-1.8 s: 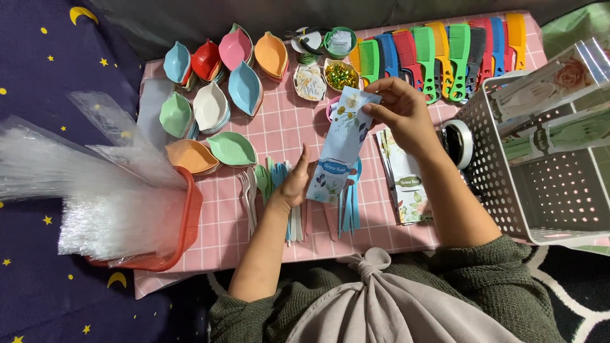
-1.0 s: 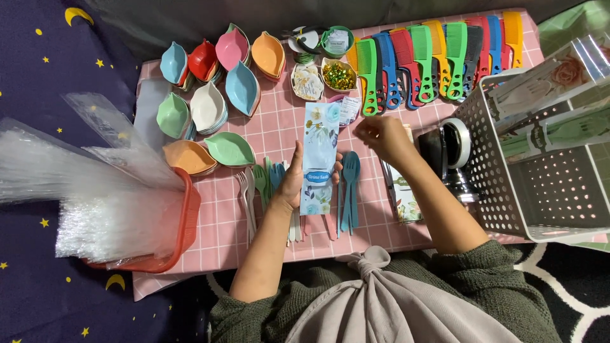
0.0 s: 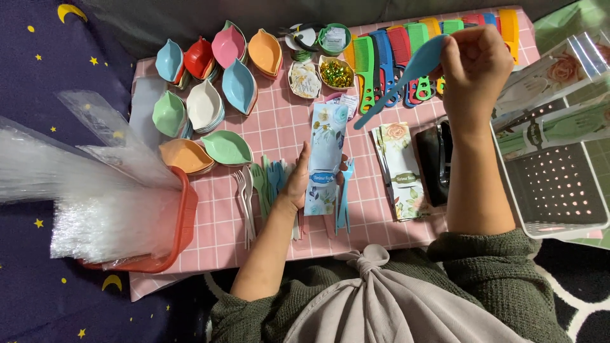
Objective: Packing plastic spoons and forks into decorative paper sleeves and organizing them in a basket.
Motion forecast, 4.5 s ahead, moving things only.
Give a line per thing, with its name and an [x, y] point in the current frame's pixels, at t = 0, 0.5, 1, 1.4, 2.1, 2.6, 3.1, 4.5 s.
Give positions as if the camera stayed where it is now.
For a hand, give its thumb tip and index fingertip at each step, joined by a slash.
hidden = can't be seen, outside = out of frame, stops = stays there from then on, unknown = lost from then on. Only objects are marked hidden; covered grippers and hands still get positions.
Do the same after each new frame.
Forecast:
blue floral paper sleeve in clear wrapper: [325, 159] [332, 160] [330, 164] [332, 152] [317, 154] [309, 154] [323, 156] [323, 154]
blue plastic spoon: [405, 79] [346, 135] [339, 150] [340, 139] [321, 150] [312, 152] [325, 156] [325, 156]
blue plastic fork: [344, 193] [344, 193] [344, 193] [344, 193] [344, 193] [344, 193] [350, 93] [316, 152]
left hand: [307, 142]/[344, 151] [313, 141]/[353, 160] [314, 142]/[349, 161] [299, 146]/[352, 162] [295, 139]/[337, 149] [288, 141]/[332, 149] [303, 142]/[342, 153] [306, 138]/[346, 151]
right hand: [448, 36]/[450, 45] [363, 86]/[365, 84] [350, 114]/[349, 112] [354, 100]/[353, 96] [345, 110]/[343, 104] [350, 161]/[352, 158] [407, 38]/[412, 49] [322, 114]/[321, 112]

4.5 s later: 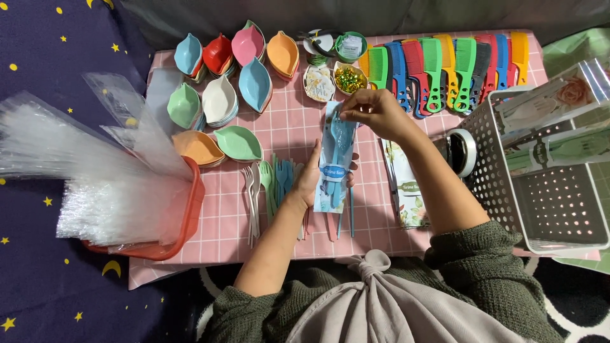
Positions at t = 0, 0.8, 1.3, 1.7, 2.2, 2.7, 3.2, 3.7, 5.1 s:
blue floral paper sleeve in clear wrapper: [335, 157] [330, 160] [313, 159] [310, 160] [312, 158] [310, 161] [314, 160] [315, 161] [341, 162]
blue plastic spoon: [339, 158] [334, 161] [317, 160] [313, 162] [315, 160] [313, 162] [318, 161] [319, 162] [344, 168]
blue plastic fork: [337, 151] [332, 160] [316, 165] [313, 166] [314, 165] [312, 166] [317, 167] [318, 167] [341, 173]
pair of blue chopsticks: [346, 206] [346, 206] [346, 206] [358, 196] [377, 132] [364, 139] [357, 136] [361, 134] [389, 89]
left hand: [319, 140]/[357, 156] [316, 141]/[351, 156] [296, 143]/[333, 151] [293, 146]/[329, 151] [292, 142]/[333, 150] [291, 146]/[330, 154] [296, 146]/[332, 153] [297, 146]/[334, 154] [325, 148]/[361, 166]
right hand: [339, 117]/[338, 115] [337, 130]/[331, 124] [348, 155]/[354, 150] [338, 161]/[352, 147] [386, 108]/[392, 94] [370, 121]/[369, 102] [365, 114]/[361, 102] [369, 113]/[365, 97] [398, 43]/[406, 21]

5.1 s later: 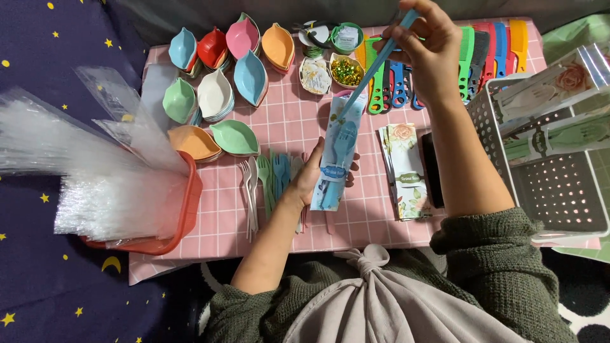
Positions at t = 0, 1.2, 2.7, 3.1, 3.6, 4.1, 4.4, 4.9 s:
blue floral paper sleeve in clear wrapper: [337, 153] [332, 155] [337, 149] [346, 138] [351, 124] [352, 125] [351, 128] [355, 131]
pair of blue chopsticks: [376, 66] [327, 140] [326, 154] hidden hidden hidden hidden hidden
left hand: [322, 139]/[358, 157] [316, 135]/[354, 151] [313, 112]/[362, 126] [316, 115]/[347, 97] [350, 134]/[346, 113] [346, 121]/[343, 114] [345, 119]/[344, 116] [338, 120]/[339, 111]
right hand: [393, 28]/[400, 5] [325, 106]/[321, 95] [343, 105]/[342, 102] [367, 89]/[362, 89] [364, 102]/[364, 96] [360, 128]/[361, 104] [350, 130]/[360, 100] [373, 110]/[375, 102]

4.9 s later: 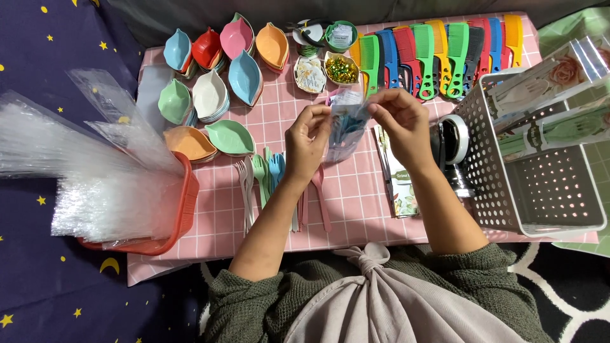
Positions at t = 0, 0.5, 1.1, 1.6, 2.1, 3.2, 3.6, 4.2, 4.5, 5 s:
blue floral paper sleeve in clear wrapper: [347, 129] [349, 131] [354, 131] [354, 135] [353, 137] [354, 143] [358, 138] [357, 141] [353, 154] [356, 154]
left hand: [330, 118]/[331, 109] [331, 114]/[331, 108] [338, 118]/[338, 115] [336, 116]/[337, 118] [332, 119]/[326, 121] [340, 135]/[344, 132] [334, 136]/[332, 125] [345, 147]/[346, 140] [341, 143]/[344, 134] [340, 145]/[339, 141]
right hand: [364, 107]/[366, 99] [362, 107]/[362, 104] [370, 110]/[368, 105] [378, 108]/[393, 102] [377, 112]/[393, 103] [374, 135]/[375, 136] [375, 126]/[376, 132] [372, 130]/[378, 125] [371, 135]/[372, 133] [392, 134]/[391, 129]

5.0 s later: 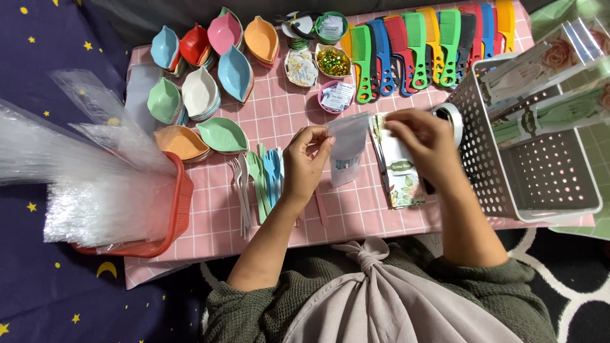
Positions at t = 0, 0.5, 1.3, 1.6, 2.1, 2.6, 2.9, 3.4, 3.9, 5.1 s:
blue floral paper sleeve in clear wrapper: [348, 148] [352, 149] [352, 150] [353, 150] [356, 150] [357, 150] stops
piece of clear tape: hidden hidden hidden [462, 186] [451, 196] [451, 197] [450, 196] [449, 196] [429, 201] [361, 151]
left hand: [331, 139]/[330, 135] [336, 143]/[335, 137] [336, 144]/[335, 140] [338, 145]/[337, 141] [341, 142]/[339, 141] [342, 143]/[341, 142] [343, 144]/[342, 142] [344, 145]/[343, 142] [346, 145]/[345, 142] [348, 157]/[347, 155]
right hand: [384, 125]/[382, 120] [476, 174]/[475, 173] [469, 176]/[472, 178] [471, 188]/[470, 192] [463, 193]/[463, 199] [465, 193]/[463, 196] [466, 190]/[465, 193] [460, 188]/[467, 199] [437, 194]/[440, 200] [360, 147]/[363, 150]

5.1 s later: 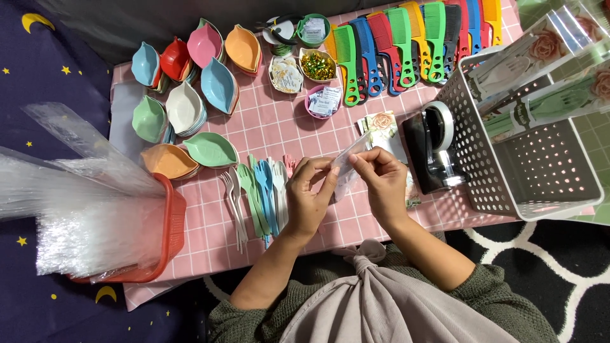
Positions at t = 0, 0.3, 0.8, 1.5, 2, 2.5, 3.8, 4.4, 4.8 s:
blue floral paper sleeve in clear wrapper: [349, 162] [348, 160] [341, 164] [312, 170] [324, 166] [329, 171] [324, 180] [330, 168] [365, 185]
blue plastic spoon: hidden hidden hidden [321, 174] [329, 166] [332, 168] [328, 179] hidden hidden
pair of blue chopsticks: hidden hidden hidden [312, 182] [322, 175] [325, 180] [321, 189] hidden hidden
left hand: [337, 168]/[335, 166] [337, 169]/[337, 166] [326, 162]/[326, 161] [283, 134]/[300, 124] [286, 147]/[290, 145] [283, 158]/[292, 152] [265, 166]/[282, 163] [293, 163]/[305, 172] [358, 177]/[365, 190]
right hand: [348, 156]/[352, 159] [346, 156]/[352, 157] [348, 159]/[361, 164] [346, 185]/[341, 188] [368, 188]/[364, 183] [382, 188]/[377, 180] [369, 199]/[373, 195] [382, 181]/[387, 163] [379, 189]/[383, 153]

